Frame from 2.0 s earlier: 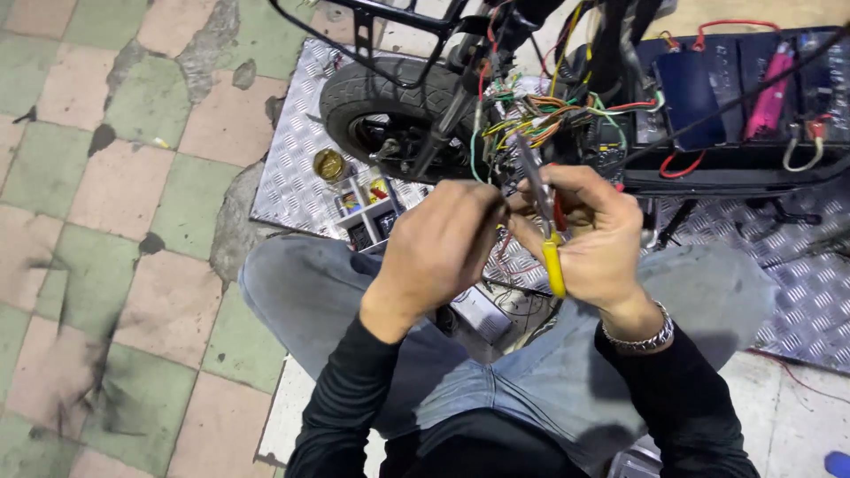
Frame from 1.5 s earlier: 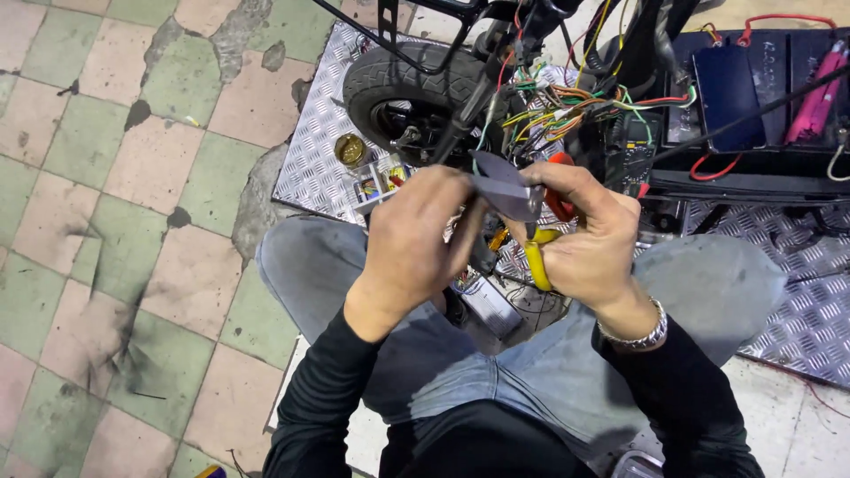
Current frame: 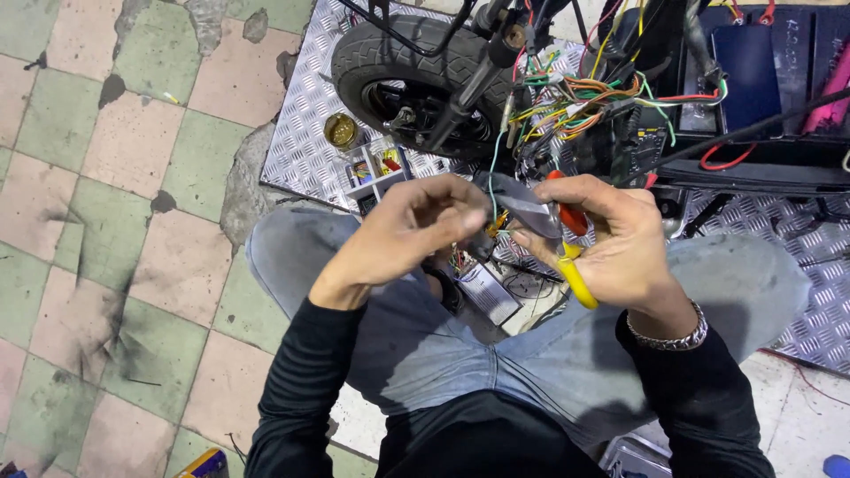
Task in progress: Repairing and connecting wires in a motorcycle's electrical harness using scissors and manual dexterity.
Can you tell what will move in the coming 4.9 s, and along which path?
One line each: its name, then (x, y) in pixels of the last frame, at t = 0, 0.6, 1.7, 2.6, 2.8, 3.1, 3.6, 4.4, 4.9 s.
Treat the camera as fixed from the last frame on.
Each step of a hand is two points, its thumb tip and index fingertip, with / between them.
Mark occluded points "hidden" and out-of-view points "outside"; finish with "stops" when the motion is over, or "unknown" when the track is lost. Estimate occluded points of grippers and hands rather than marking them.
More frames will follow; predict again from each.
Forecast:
scissors with red and yellow handles: (555, 226) (606, 240) (767, 331) (511, 273) (517, 261) (538, 235) stops
multicolored wiring harness: (571, 106) (569, 113) (569, 113) (547, 107) (546, 104) (546, 100) (548, 106) (555, 102) (562, 104)
red and teal wire with connector: (507, 113) (528, 1) stops
thick black cable: (757, 129) (757, 129) (757, 129) (757, 129) (757, 129) (793, 104) (727, 229) (763, 289) (696, 242)
left hand: (479, 224)/(483, 212) (342, 123)/(357, 135) (447, 178)/(447, 165) (536, 155)/(520, 139) (537, 149)/(520, 135) (532, 141)/(513, 132) (521, 150)/(507, 133) (512, 148)/(515, 138) (501, 122)/(503, 127)
right hand: (522, 239)/(536, 199) (551, 227)/(568, 202) (836, 340)/(770, 296) (517, 257)/(522, 248) (530, 228)/(526, 220) (572, 175)/(577, 158) (557, 143)/(567, 145) (654, 161)/(645, 154) (649, 156)/(639, 157)

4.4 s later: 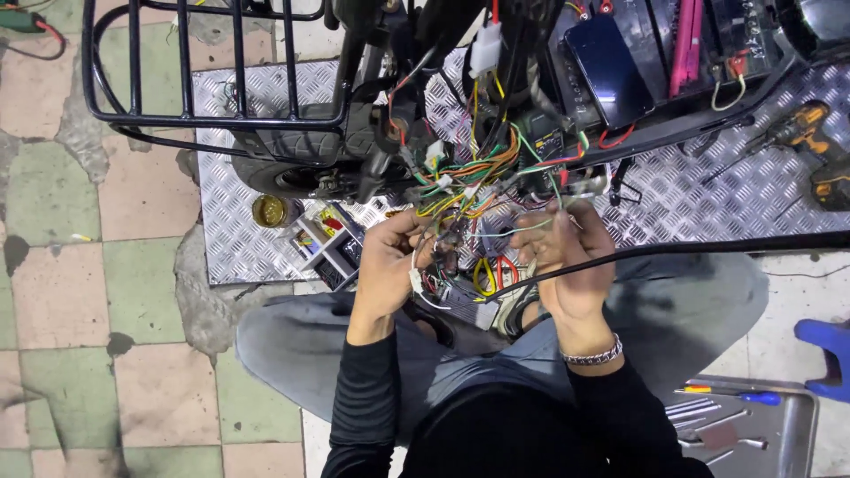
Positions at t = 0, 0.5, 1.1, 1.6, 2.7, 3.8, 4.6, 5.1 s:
multicolored wiring harness: (465, 186) (472, 181) (459, 202) (459, 202) (459, 202) (484, 193) (485, 200) (504, 213)
thick black cable: (691, 248) (629, 205) (629, 205) (629, 205) (629, 205) (679, 206) (675, 236) (691, 244)
left hand: (444, 241)/(443, 225) (427, 222)/(430, 216) (441, 283)/(437, 277) (462, 268)/(459, 266) (491, 263)/(485, 271) (511, 291)/(511, 272) (445, 291)/(441, 259) (488, 312)/(482, 273)
right hand: (564, 214)/(555, 208) (559, 203)/(552, 202) (515, 283)/(517, 274) (492, 279)/(508, 276) (509, 276)/(512, 296) (609, 267)/(590, 257) (588, 247)/(579, 251) (583, 245)/(575, 251)

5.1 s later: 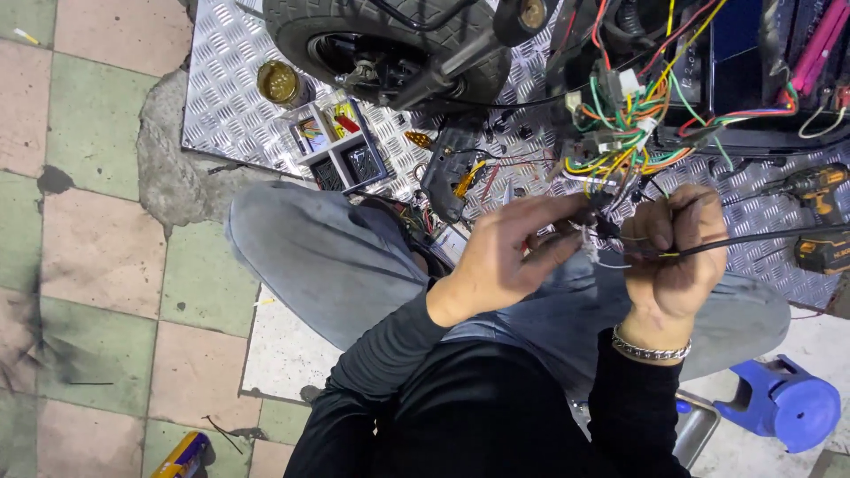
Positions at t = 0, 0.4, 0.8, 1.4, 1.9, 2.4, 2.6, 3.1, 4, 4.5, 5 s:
multicolored wiring harness: (624, 143) (631, 140) (619, 118) (618, 117) (613, 100) stops
red and teal wire with connector: (611, 80) (611, 80) (584, 67) (552, 98) (565, 89) (580, 84) (561, 81) (567, 124) (539, 148) (564, 167) (582, 175)
thick black cable: (764, 236) (777, 244) (780, 215) (809, 189) (749, 209) stops
short green wire: hidden hidden hidden hidden hidden hidden hidden hidden (518, 213) (520, 213) (535, 200)
left hand: (572, 247)/(583, 202) (543, 225)/(564, 200) (559, 96)/(565, 71) (487, 135)/(479, 103) (500, 124)/(504, 108) (516, 155)/(527, 141) (503, 151)/(507, 138) (474, 162)/(470, 145) (487, 161)/(473, 140) (516, 196)/(514, 176) (513, 177)/(505, 166)
right hand: (702, 204)/(683, 208) (727, 211)/(710, 210) (743, 202)/(734, 173) (775, 173)/(763, 166) (679, 176)/(677, 170) (576, 180)/(583, 161) (562, 180)/(568, 165) (479, 169)/(487, 166) (504, 168)/(514, 170) (525, 192)/(529, 181) (573, 187)/(577, 211)

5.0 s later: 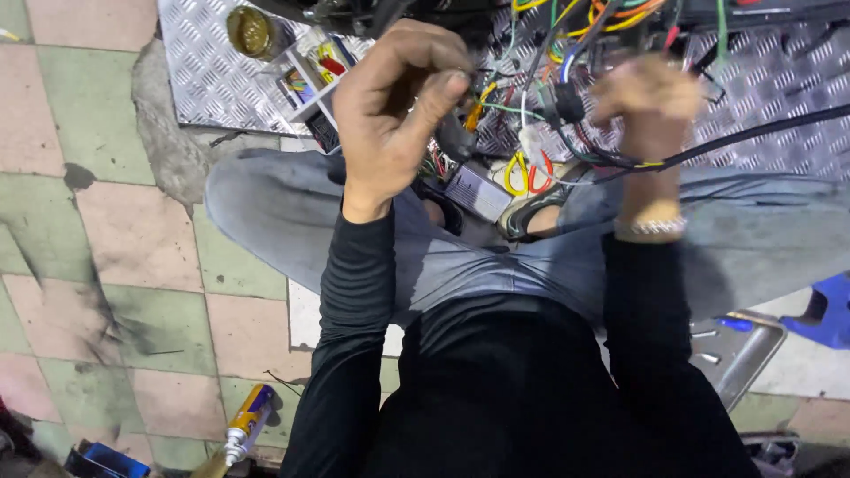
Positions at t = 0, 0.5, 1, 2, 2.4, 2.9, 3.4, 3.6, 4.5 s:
red and teal wire with connector: (511, 46) (482, 2) outside outside outside outside outside outside outside
short green wire: (505, 108) (489, 59) (481, 59) (479, 110) (488, 117) (490, 130) (491, 127) (491, 128) (519, 133)
left hand: (471, 82)/(460, 69) (437, 40)/(430, 30) (433, 43)/(423, 31) (461, 114)/(457, 99) (474, 123)/(467, 111) (474, 125)/(469, 117) (477, 129)/(462, 119) (479, 129)/(465, 119) (512, 128)/(504, 112)
right hand: (596, 94)/(603, 124) (524, 157)/(519, 148) (521, 167)/(538, 147) (490, 115)/(490, 97) (499, 121)/(496, 116) (492, 130)/(490, 125) (489, 135)/(493, 97) (495, 132)/(497, 100) (526, 135)/(524, 131)

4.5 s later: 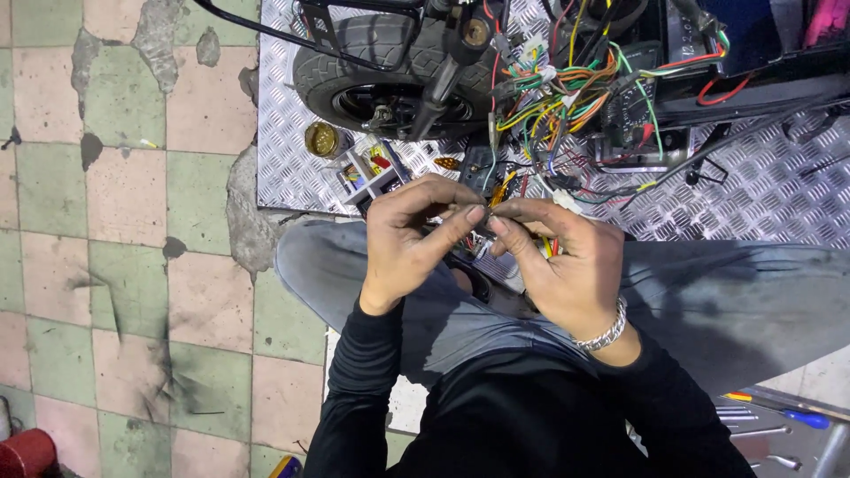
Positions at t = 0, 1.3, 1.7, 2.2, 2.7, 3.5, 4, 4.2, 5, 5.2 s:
red and teal wire with connector: (493, 127) (478, 118) (478, 135) (480, 136) (477, 132) (443, 97) (442, 105) (420, 110) stops
short green wire: (489, 216) (495, 214) (490, 226) (494, 236) (504, 235) (600, 265) (607, 253) (602, 254) (494, 250) (468, 249)
left hand: (484, 214)/(479, 203) (493, 239)/(486, 181) (483, 229)/(468, 233) (487, 236)/(478, 236) (484, 236)/(504, 237) (420, 213)/(416, 177) (431, 210)/(419, 191) (422, 205)/(410, 189) (347, 230)/(345, 227) (367, 212)/(368, 217)
right hand: (493, 218)/(491, 215) (514, 223)/(508, 212) (507, 238)/(492, 224) (516, 239)/(506, 232) (507, 243)/(508, 235) (617, 232)/(619, 216) (651, 231)/(649, 220) (632, 247)/(636, 233) (445, 284)/(443, 240) (435, 277)/(439, 238)

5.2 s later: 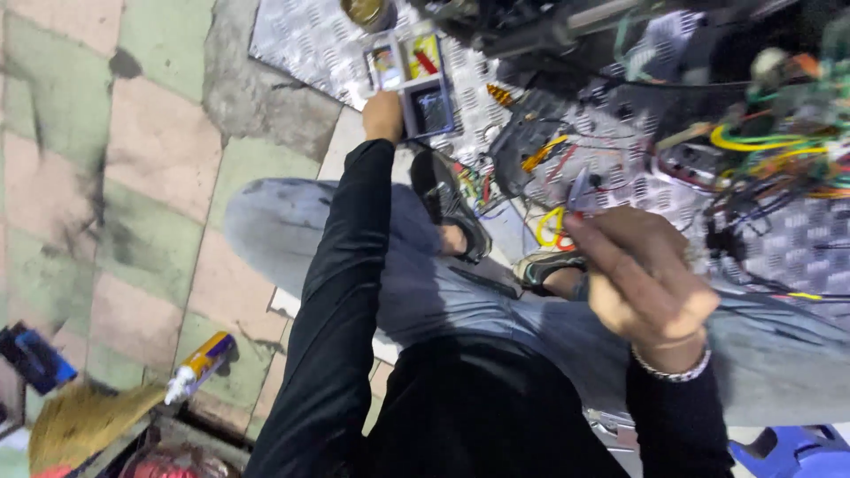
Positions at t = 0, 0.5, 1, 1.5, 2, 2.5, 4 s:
short green wire: (621, 261) (545, 231) (587, 258) (591, 269) (598, 273) (603, 275) (607, 284)
black heat-shrink sleeve: hidden hidden (542, 200) (552, 218) (557, 224) (574, 242) (598, 272)
left hand: (394, 100)/(392, 105) (385, 107)/(384, 111) (518, 181)/(514, 150) (527, 199)/(524, 172) (530, 204)/(525, 179) (551, 230)/(543, 203) (588, 266)/(585, 228)
right hand: (542, 264)/(572, 223) (564, 233)/(555, 230) (594, 260)/(604, 269) (603, 276)/(611, 280) (609, 280)/(614, 282) (614, 282)/(620, 289) (620, 290)/(644, 278)

